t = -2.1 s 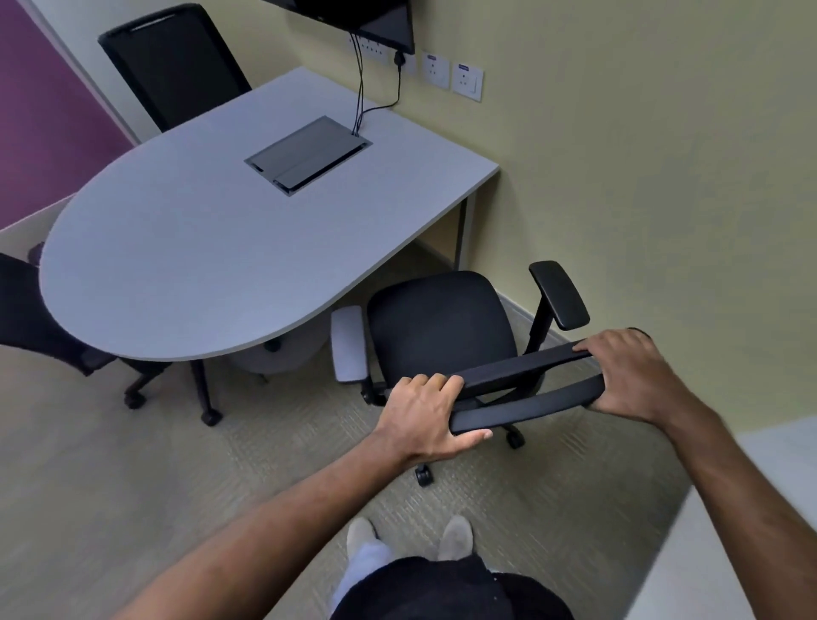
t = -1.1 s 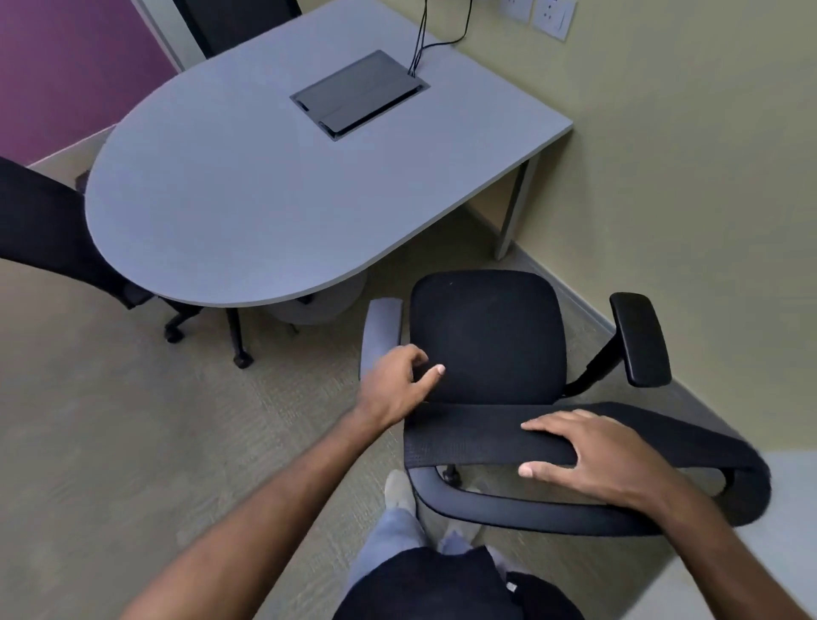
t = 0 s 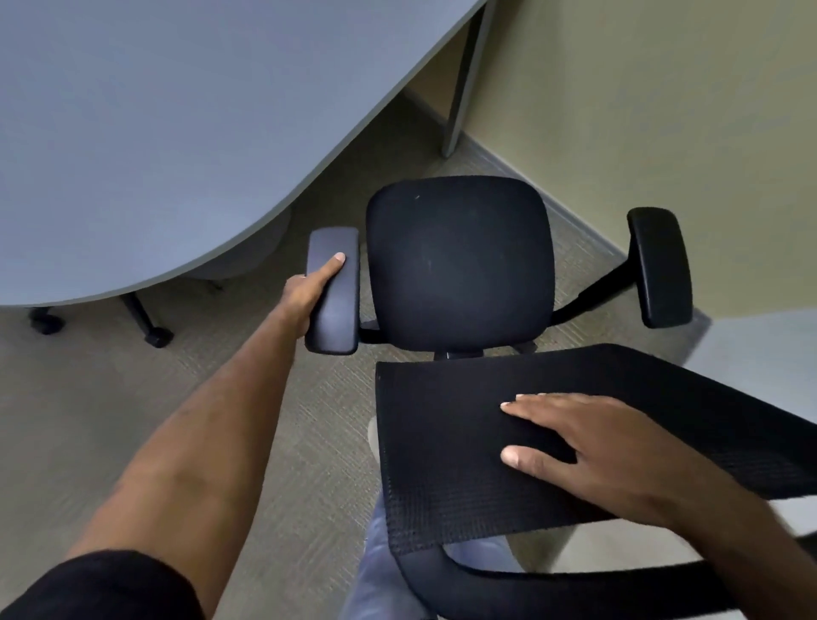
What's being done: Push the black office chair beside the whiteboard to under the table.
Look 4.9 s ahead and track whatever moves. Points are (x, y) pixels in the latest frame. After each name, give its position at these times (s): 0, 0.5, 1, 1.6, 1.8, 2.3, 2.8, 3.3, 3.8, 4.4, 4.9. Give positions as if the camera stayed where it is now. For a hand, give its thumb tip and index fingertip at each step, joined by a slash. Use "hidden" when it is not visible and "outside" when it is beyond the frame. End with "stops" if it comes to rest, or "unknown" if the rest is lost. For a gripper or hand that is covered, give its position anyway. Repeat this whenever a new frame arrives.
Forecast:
black mesh-back office chair: (479, 352) (477, 349) (473, 343) (472, 336) (473, 338) (501, 349) (522, 349) (534, 329) (527, 312) (519, 304) (512, 304)
left hand: (346, 259)/(331, 284) (344, 247)/(334, 275) (350, 279)/(342, 306) (351, 273)/(340, 299) (351, 276)/(336, 300) (487, 365)/(469, 354) (531, 365)/(498, 363) (573, 351)/(535, 341) (559, 333)/(526, 300) (520, 301)/(499, 267) (516, 312)/(499, 273)
right hand: (517, 450)/(500, 398) (457, 410)/(467, 384) (471, 414)/(482, 383) (459, 405)/(470, 379) (461, 405)/(472, 377) (501, 394)/(519, 379) (609, 285)/(615, 259) (651, 229)/(668, 222) (646, 201)/(633, 229) (643, 206)/(628, 224) (628, 219)/(614, 243)

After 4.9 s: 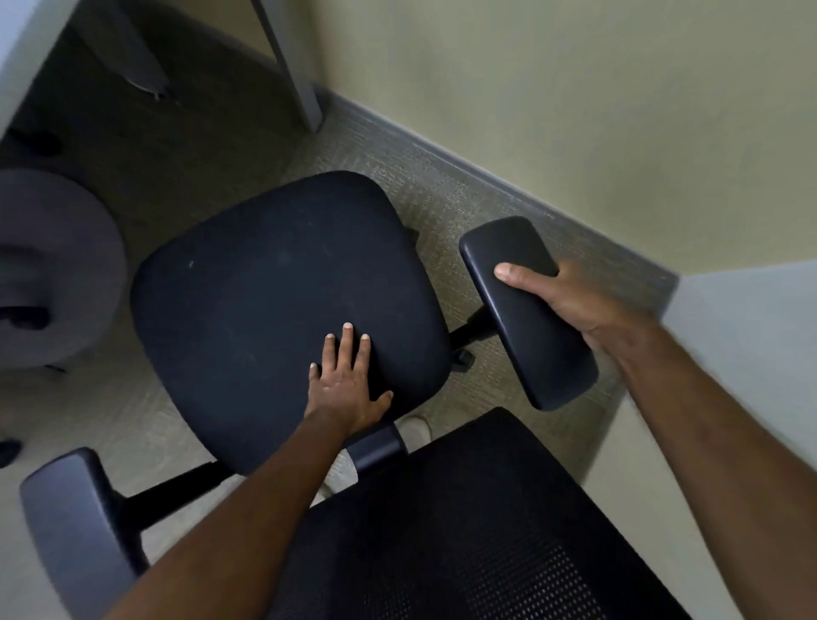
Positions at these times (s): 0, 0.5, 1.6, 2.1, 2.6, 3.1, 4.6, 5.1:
black mesh-back office chair: (357, 415) (358, 416) (342, 482) outside outside hidden hidden hidden
left hand: (391, 391)/(361, 334) (394, 388)/(361, 333) (372, 444)/(337, 374) outside/(279, 567) unknown
right hand: (498, 272)/(499, 288) (483, 279)/(485, 288) (486, 369)/(531, 281) (451, 587)/(524, 416) unknown

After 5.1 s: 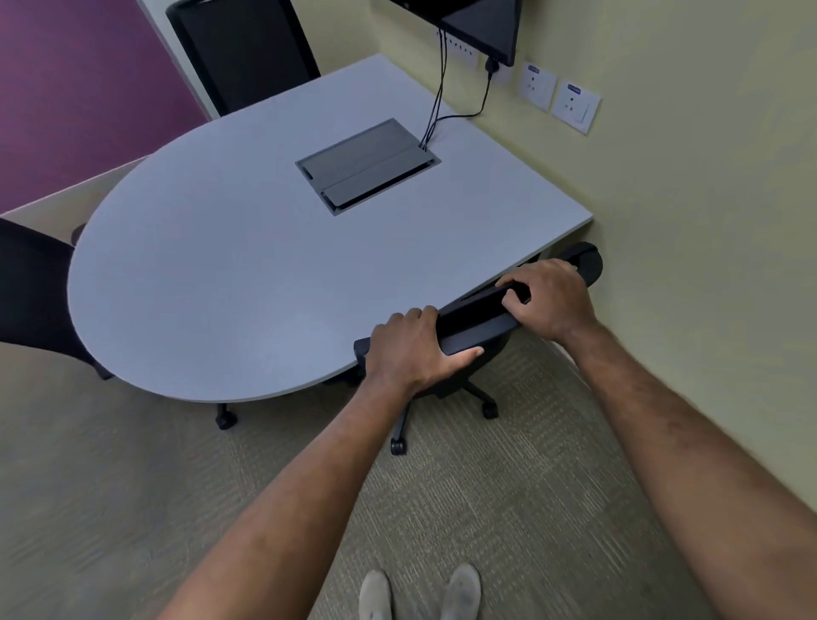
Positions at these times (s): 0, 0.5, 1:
black mesh-back office chair: (462, 330) (476, 313) (483, 309)
left hand: (480, 348)/(431, 327) (500, 322)/(447, 304) (505, 313)/(451, 299)
right hand: (509, 289)/(503, 287) (523, 264)/(512, 266) (529, 255)/(516, 259)

